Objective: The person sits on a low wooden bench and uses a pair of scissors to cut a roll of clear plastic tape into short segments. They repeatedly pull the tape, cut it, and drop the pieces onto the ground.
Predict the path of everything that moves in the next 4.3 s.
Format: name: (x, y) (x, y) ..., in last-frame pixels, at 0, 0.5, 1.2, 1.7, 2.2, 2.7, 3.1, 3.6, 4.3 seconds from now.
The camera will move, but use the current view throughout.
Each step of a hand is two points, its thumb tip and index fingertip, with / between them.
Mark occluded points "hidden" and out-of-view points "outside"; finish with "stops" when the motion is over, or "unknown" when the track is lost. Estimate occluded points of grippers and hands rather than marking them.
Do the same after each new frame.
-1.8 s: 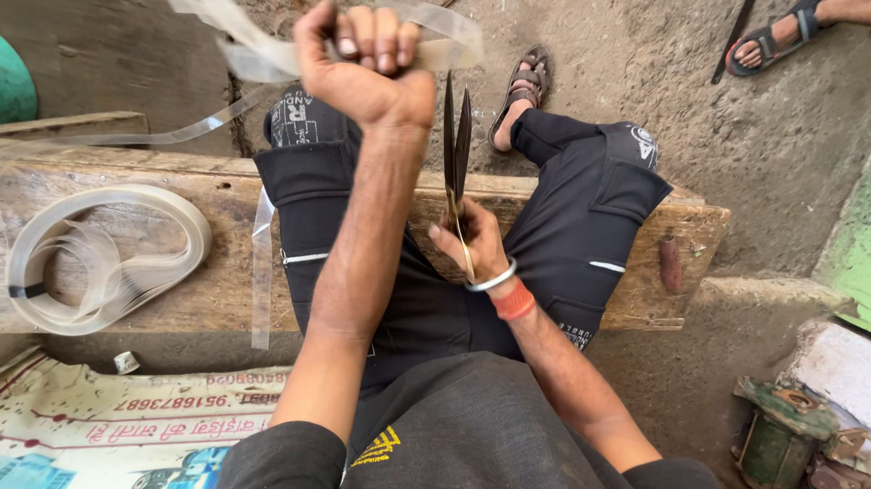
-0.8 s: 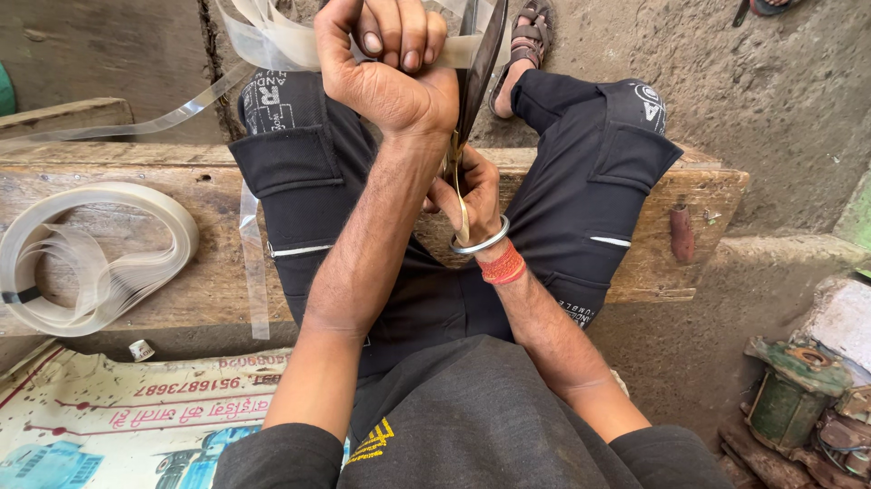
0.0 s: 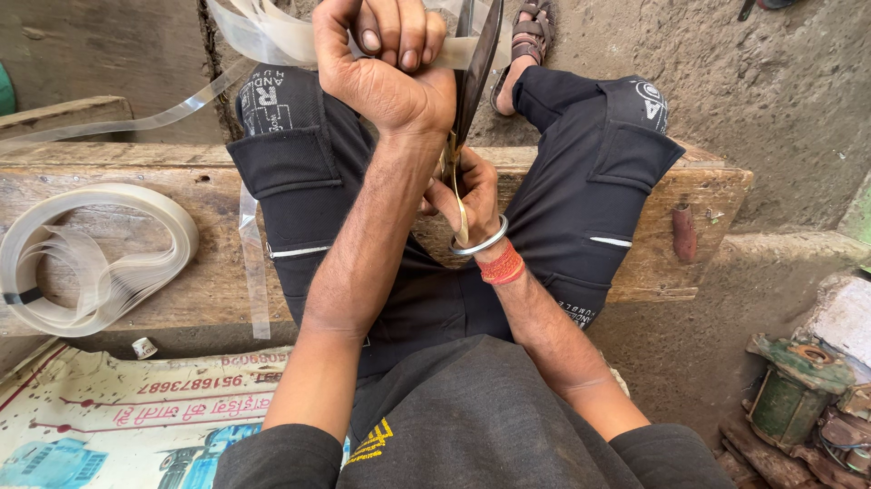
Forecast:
large brass-handled scissors: (456, 133) (458, 133) (457, 134) (455, 135) (452, 135) (451, 136) (449, 138) (446, 172) (429, 223)
bundle of clear plastic strips: (343, 45) (346, 44) (345, 44) (342, 41) (338, 38) (337, 36) (334, 34) (216, 5) outside
left hand: outside/(366, 48) outside/(366, 48) outside/(368, 51) outside/(365, 44) outside/(359, 38) outside/(358, 34) outside/(353, 29) outside outside
right hand: (425, 181)/(430, 174) (426, 177)/(429, 170) (428, 179)/(431, 171) (426, 174)/(438, 180) (423, 176)/(441, 187) (423, 175)/(439, 188) (425, 177)/(436, 188) (439, 209)/(470, 213) (452, 254)/(456, 249)

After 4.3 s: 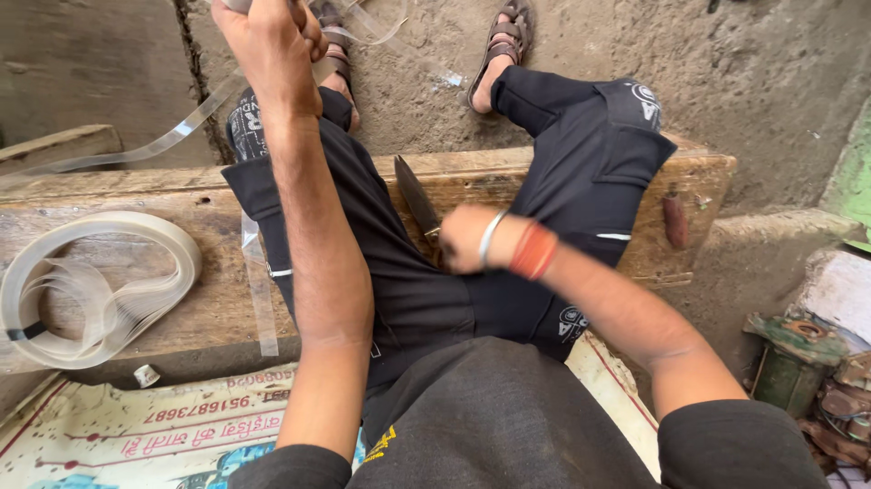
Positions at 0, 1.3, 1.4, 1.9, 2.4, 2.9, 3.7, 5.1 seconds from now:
large brass-handled scissors: (430, 228) (425, 246) stops
bundle of clear plastic strips: (252, 5) outside outside outside outside outside (355, 38) (387, 39)
long curled clear plastic strip: (381, 24) (381, 24) (381, 24) (381, 24) (389, 13) (393, 15) (435, 137) (334, 81)
left hand: outside/(281, 13) outside/(359, 13) outside/(364, 23) (361, 6)/(358, 33) (358, 4)/(359, 28) (382, 2)/(377, 32) (374, 18)/(394, 50) (319, 33)/(419, 38)
right hand: (455, 257)/(458, 251) (458, 79)/(465, 69) (455, 81)/(466, 65) (452, 80)/(465, 63) (458, 74)/(470, 62) (412, 63)/(422, 61) (430, 120)/(439, 95) (449, 87)/(449, 61)

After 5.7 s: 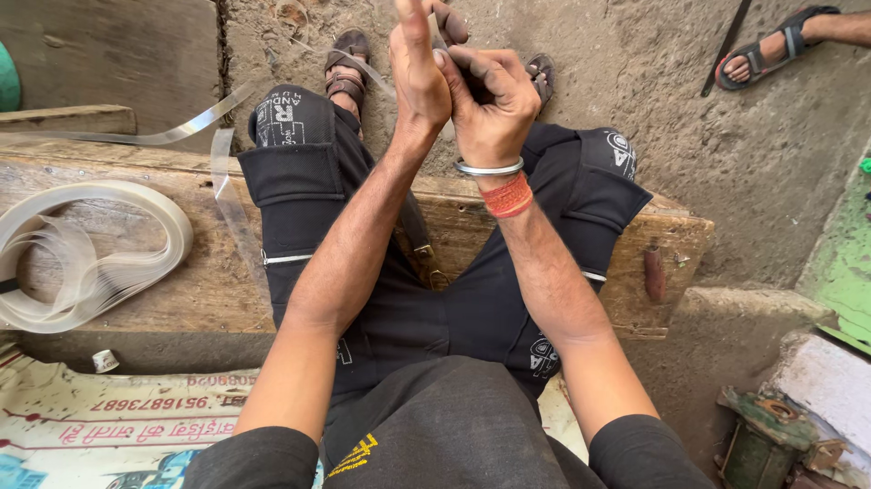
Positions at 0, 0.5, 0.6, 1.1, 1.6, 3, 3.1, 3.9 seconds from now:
bundle of clear plastic strips: (435, 38) (431, 48) (434, 48) (429, 47) (425, 49) (422, 52) (432, 50) (454, 70)
long curled clear plastic strip: (361, 65) (348, 53) (349, 52) (334, 51) (331, 48) (337, 47) (336, 48) (355, 43)
left hand: (405, 27)/(455, 42) (425, 24)/(438, 43) (429, 19)/(442, 44) (424, 37)/(437, 56) (406, 29)/(415, 43) (454, 25)/(477, 36) (464, 32)/(484, 45) (492, 57)/(499, 80)
right hand: (442, 62)/(454, 48) (447, 78)/(448, 54) (447, 74)/(451, 54) (449, 73)/(464, 73) (451, 81)/(462, 74) (500, 68)/(498, 46) (521, 49)/(526, 16) (505, 56)/(502, 40)

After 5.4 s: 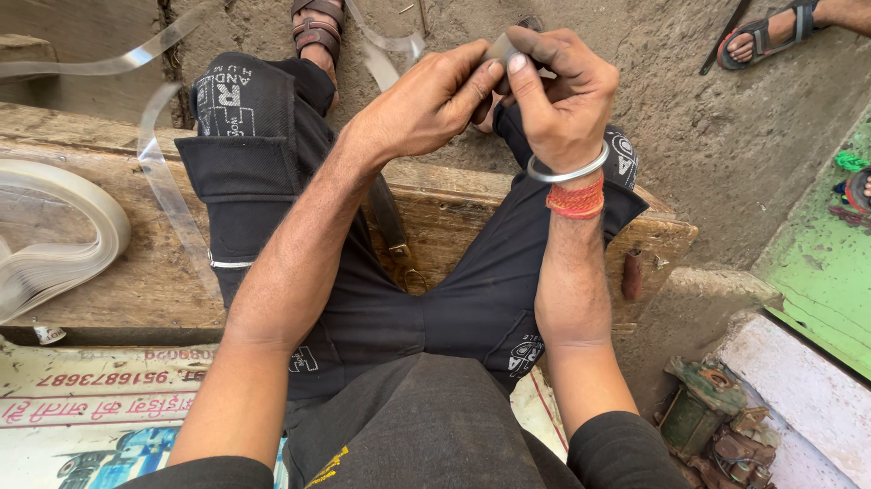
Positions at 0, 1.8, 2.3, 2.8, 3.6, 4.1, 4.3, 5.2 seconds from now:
bundle of clear plastic strips: (456, 65) (382, 21) (354, 28) (377, 15) (364, 27) (357, 31) (355, 41) (307, 7)
long curled clear plastic strip: (370, 30) (255, 10) (324, 54) (282, 36) (279, 31) (278, 32) (273, 37) (175, 63)
right hand: (521, 59)/(511, 43) (428, 82)/(406, 68) (460, 88)/(441, 81) (470, 74)/(448, 70) (456, 78)/(445, 57) (451, 70)/(442, 56) (438, 72)/(432, 54) (399, 262)/(411, 250)

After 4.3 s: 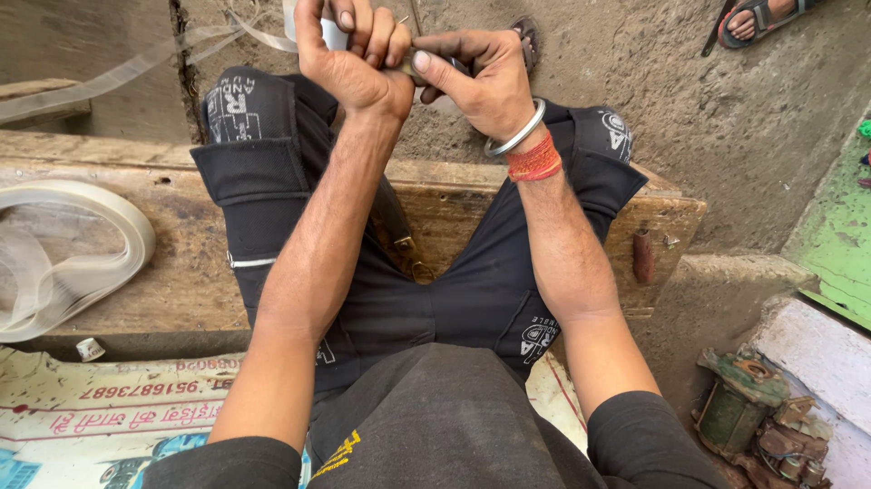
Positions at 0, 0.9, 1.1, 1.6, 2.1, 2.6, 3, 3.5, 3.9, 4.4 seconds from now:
large brass-handled scissors: (401, 239) (404, 235) (405, 231) (413, 221) (417, 215) (405, 211) (418, 195) stops
bundle of clear plastic strips: (340, 37) (298, 15) (284, 6) (284, 30) (283, 57) (297, 87) (312, 99) (321, 105) stops
long curled clear plastic strip: (265, 38) (183, 76) (185, 66) (179, 91) hidden hidden hidden hidden hidden hidden
left hand: outside/(342, 29) outside/(291, 9) outside outside/(230, 20) (163, 19)/(232, 55) (201, 53)/(267, 81) (241, 62)/(308, 104) (254, 67)/(316, 110) (262, 67)/(322, 110) (259, 72)/(318, 103)
right hand: (419, 57)/(412, 41) (404, 255)/(415, 243) (412, 264)/(422, 240) (422, 262)/(434, 245) (412, 250)/(446, 257) (376, 264)/(394, 266) (383, 246)/(387, 242) stops

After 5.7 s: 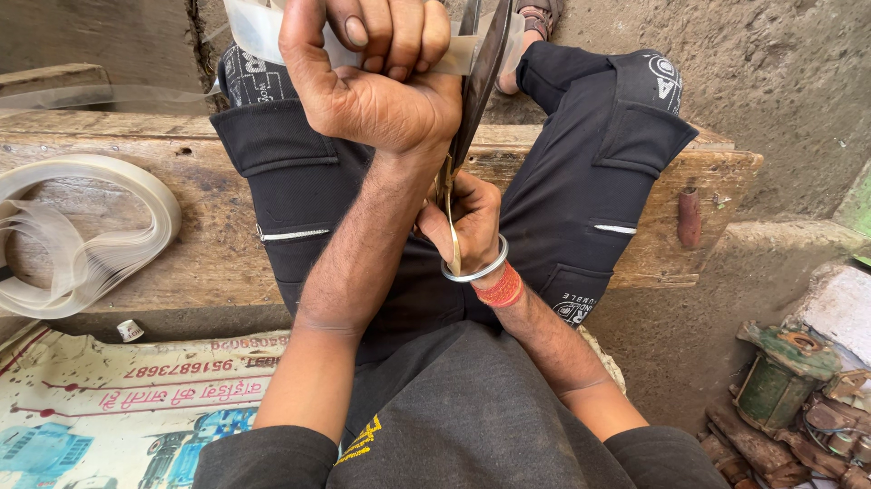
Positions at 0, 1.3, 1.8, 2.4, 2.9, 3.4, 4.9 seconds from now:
large brass-handled scissors: (452, 156) (450, 156) (448, 153) (445, 160) (460, 168) (431, 199) (436, 192)
bundle of clear plastic strips: (354, 43) (353, 41) (345, 35) (330, 35) outside outside outside
left hand: (294, 5)/(351, 45) (303, 0)/(356, 39) outside/(346, 28) outside/(342, 24) outside outside (464, 25)/(460, 47)
right hand: (423, 205)/(423, 203) (420, 196)/(427, 203) (418, 194)/(425, 203) (412, 198)/(419, 209) (462, 210)/(492, 183) (444, 249)/(447, 236) outside

